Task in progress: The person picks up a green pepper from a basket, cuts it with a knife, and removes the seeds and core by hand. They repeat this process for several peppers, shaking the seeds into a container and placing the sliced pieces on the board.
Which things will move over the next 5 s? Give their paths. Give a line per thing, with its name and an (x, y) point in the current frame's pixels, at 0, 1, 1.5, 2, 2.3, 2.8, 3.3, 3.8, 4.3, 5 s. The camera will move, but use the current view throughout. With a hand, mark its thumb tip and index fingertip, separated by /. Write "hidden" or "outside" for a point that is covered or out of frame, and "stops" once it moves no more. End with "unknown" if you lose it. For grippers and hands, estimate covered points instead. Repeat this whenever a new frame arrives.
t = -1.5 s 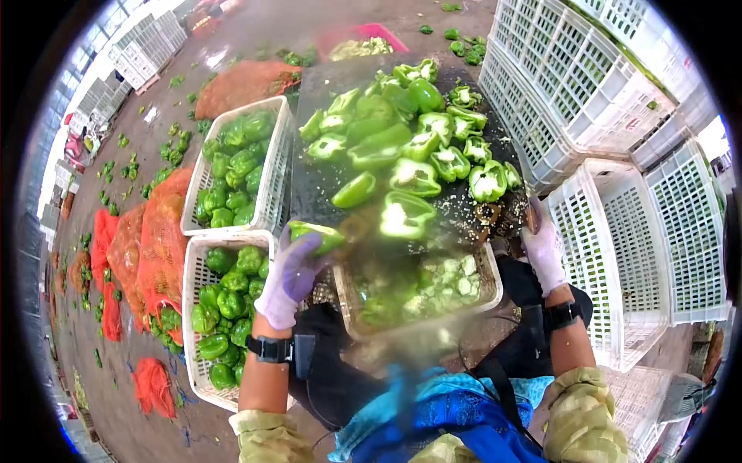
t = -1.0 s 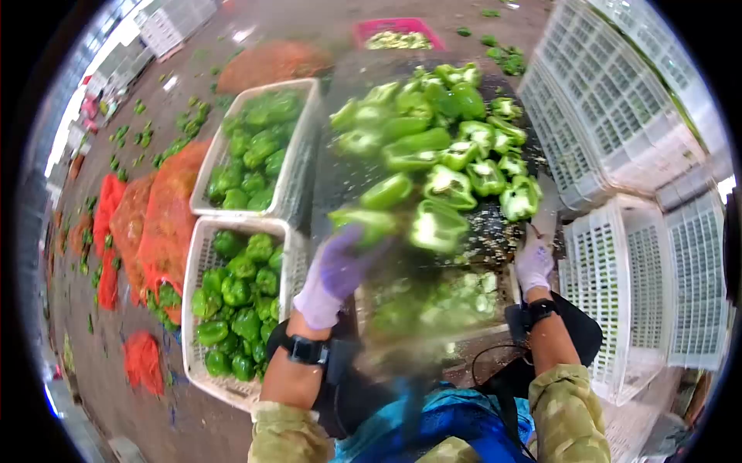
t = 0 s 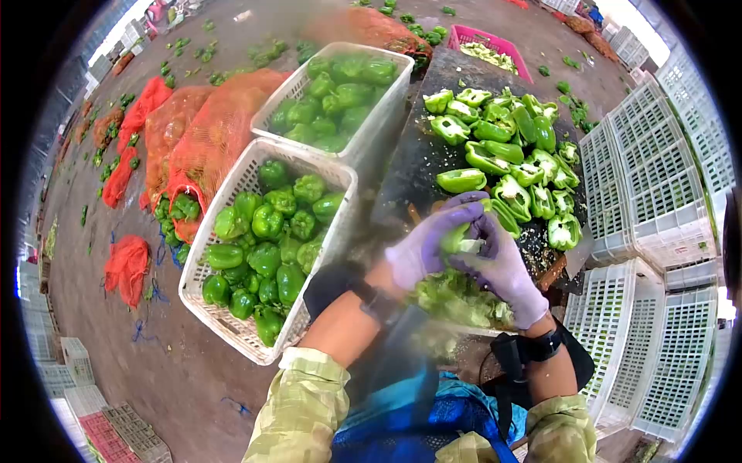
green pepper half: (460, 238) (472, 228) (460, 225) (491, 254) (662, 310) hidden hidden hidden hidden hidden
green pepper half: (504, 216) (504, 216) (504, 216) (504, 216) (504, 216) (504, 216) (491, 215) (474, 249) (482, 247) (484, 234)
left hand: (475, 208)/(488, 197) (480, 195)/(495, 186) (471, 205)/(457, 179) (484, 200)/(507, 215) (417, 178)/(439, 177) (424, 179)/(446, 178) (433, 188)/(442, 190) (479, 204)/(499, 223) (493, 238)/(501, 218) (503, 252)/(517, 204)
right hand: (455, 255)/(467, 228) (486, 230)/(476, 236) (481, 280)/(490, 243) (517, 271)/(497, 244) (656, 345)/(665, 310) (659, 321)/(656, 315) (477, 219)/(497, 222) (477, 264)/(474, 234) (469, 264)/(476, 239) (497, 252)/(501, 230)

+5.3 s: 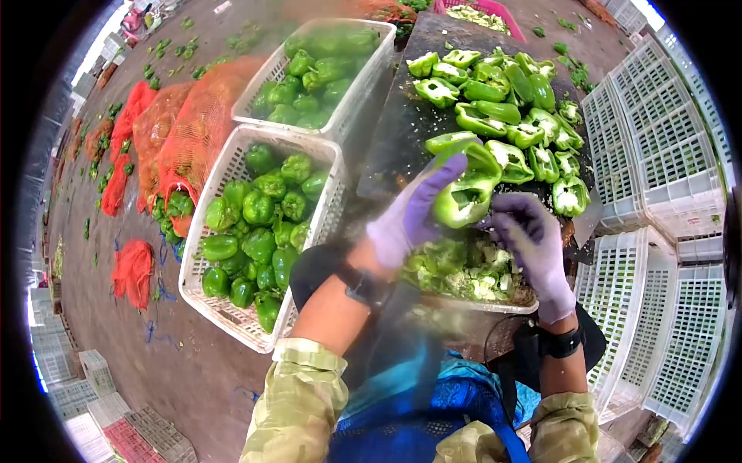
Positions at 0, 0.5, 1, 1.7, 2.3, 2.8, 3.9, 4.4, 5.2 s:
green pepper half: (467, 189) (463, 189) (542, 231) (667, 302) hidden hidden hidden hidden hidden
green pepper half: (569, 196) (569, 196) (569, 196) (569, 196) (565, 196) (472, 231) (470, 212) (538, 229) (682, 303)
left hand: (462, 156)/(481, 148) (461, 159)/(478, 152) (438, 150)/(465, 148) (463, 163)/(482, 170) (465, 170)/(479, 172) (488, 220)/(493, 192) (498, 220)/(493, 179) (430, 138)/(473, 146) (479, 169)/(500, 178)
right hand: (496, 222)/(495, 204) (487, 296)/(476, 273) (582, 241)/(541, 208) (608, 218)/(611, 203) (562, 212)/(575, 190) (470, 255)/(465, 229) (472, 233)/(469, 221) (548, 247)/(526, 196) (678, 313)/(676, 259)

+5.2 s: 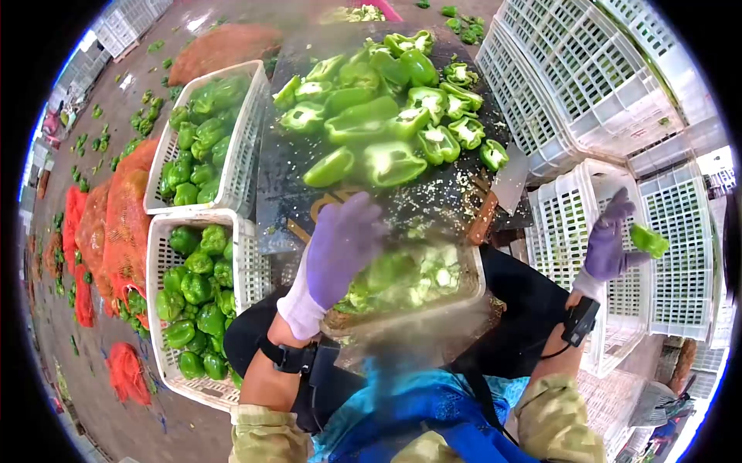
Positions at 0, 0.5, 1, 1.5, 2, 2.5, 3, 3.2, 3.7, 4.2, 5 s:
small green pepper half: (494, 154) (488, 152) (353, 248) (333, 258) (333, 268) (344, 267) (318, 252) (308, 251) (313, 255) (302, 247) (612, 215)
left hand: (326, 205)/(365, 197) (317, 190)/(352, 183) (360, 227)/(365, 203) (337, 245)/(338, 211) (324, 231)/(358, 215) (356, 267)/(361, 212) (327, 237)/(339, 196) (326, 239)/(333, 198) (304, 230)/(321, 185) (292, 223)/(299, 181) (316, 213)/(342, 202)
right hand: (648, 253)/(627, 191) (496, 164)/(489, 150) (367, 279)/(362, 245) (339, 270)/(343, 263) (350, 265)/(346, 246) (357, 259)/(354, 239) (332, 261)/(340, 254) (316, 274)/(324, 274) (355, 280)/(361, 265) (361, 319)/(361, 300) (622, 254)/(602, 202)

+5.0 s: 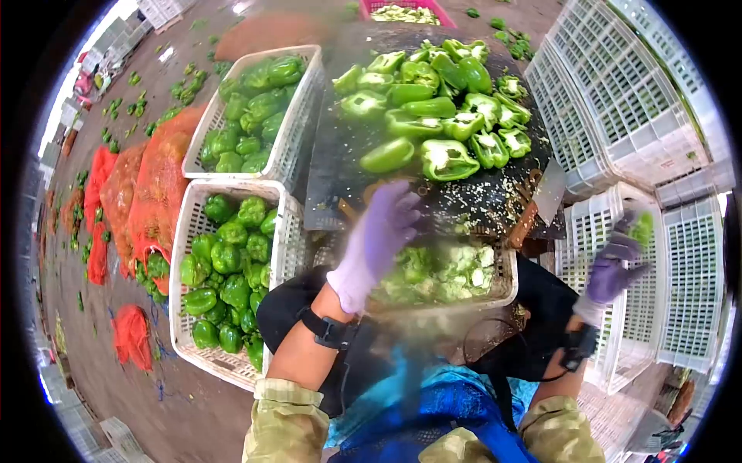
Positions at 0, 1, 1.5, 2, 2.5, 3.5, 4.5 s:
green pepper half: (449, 160) (415, 235) (412, 230) (407, 208) (414, 235) hidden hidden
green pepper half: (488, 149) (488, 149) (488, 149) (488, 149) (488, 149) (490, 149) (404, 246)
left hand: (386, 190)/(407, 186) (395, 179)/(433, 192) (401, 207)/(415, 193) (395, 193)/(401, 171) (373, 190)/(411, 176) (376, 175)/(396, 173) (401, 203)/(426, 193)
right hand: (647, 267)/(634, 218) (420, 249)/(421, 210) (409, 246)/(427, 213) (389, 248)/(406, 214) (454, 250)/(444, 228) (489, 167)/(494, 149) (401, 247)/(400, 227)

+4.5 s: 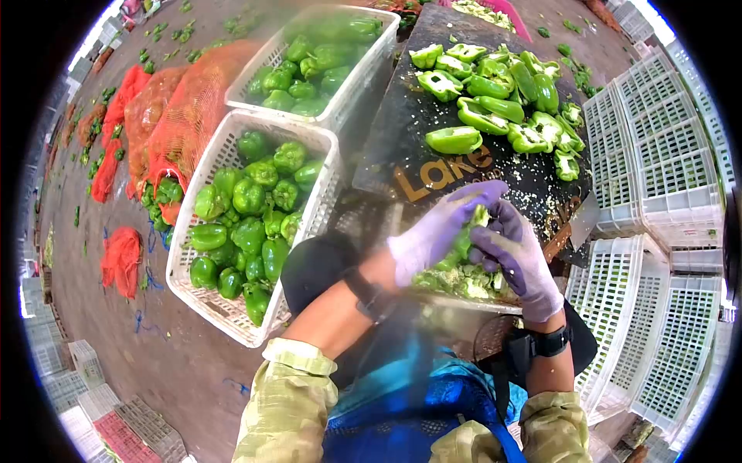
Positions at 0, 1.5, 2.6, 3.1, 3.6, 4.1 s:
green pepper half: (471, 229) (464, 226) (514, 213) (642, 261) hidden hidden
small green pepper half: (566, 166) (566, 166) (566, 166) (566, 166) (568, 161) (547, 182)
left hand: (485, 187)/(503, 185) (484, 200)/(496, 166) (470, 157)/(489, 159) (481, 184)/(489, 173) (483, 155)/(492, 160) (481, 162)/(492, 170)
right hand: (475, 229)/(475, 210) (477, 223)/(476, 204) (502, 235)/(498, 218) (636, 293)/(630, 268) (562, 172)/(572, 162) (543, 200)/(550, 175)

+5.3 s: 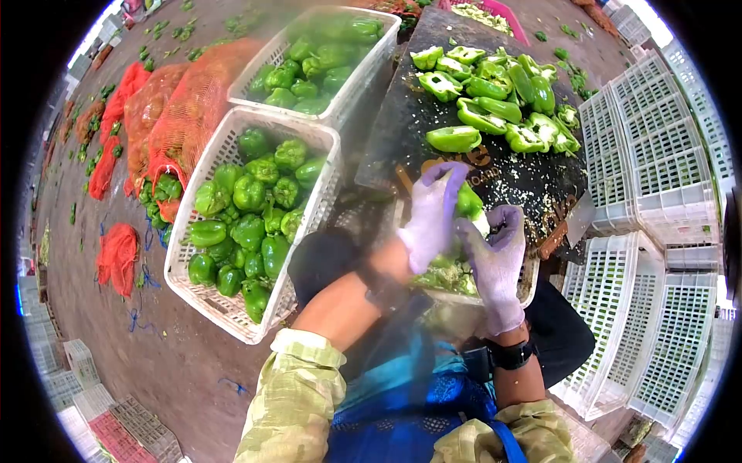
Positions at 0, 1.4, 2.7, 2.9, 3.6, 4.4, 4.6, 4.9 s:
small green pepper half: (468, 204) (670, 296) hidden hidden hidden hidden hidden hidden
green pepper half: (453, 139) (453, 139) (469, 208) (465, 201) (559, 221) hidden hidden hidden
green pepper half: (526, 139) (526, 139) (526, 139) (526, 139) (526, 139) (522, 141) (527, 163) (475, 207)
left hand: (462, 175)/(462, 171) (440, 158)/(451, 158) (473, 184)/(486, 177) (469, 183)/(479, 178) (452, 163)/(461, 148) (453, 147)/(456, 139) (465, 152)/(462, 142) (479, 177)/(486, 176)
right hand: (463, 220)/(488, 221) (664, 317)/(661, 278) (460, 246)/(470, 198) (455, 235)/(481, 210) (584, 235)/(571, 216) (520, 161)/(529, 145) (522, 158)/(526, 154) (488, 236)/(474, 205)

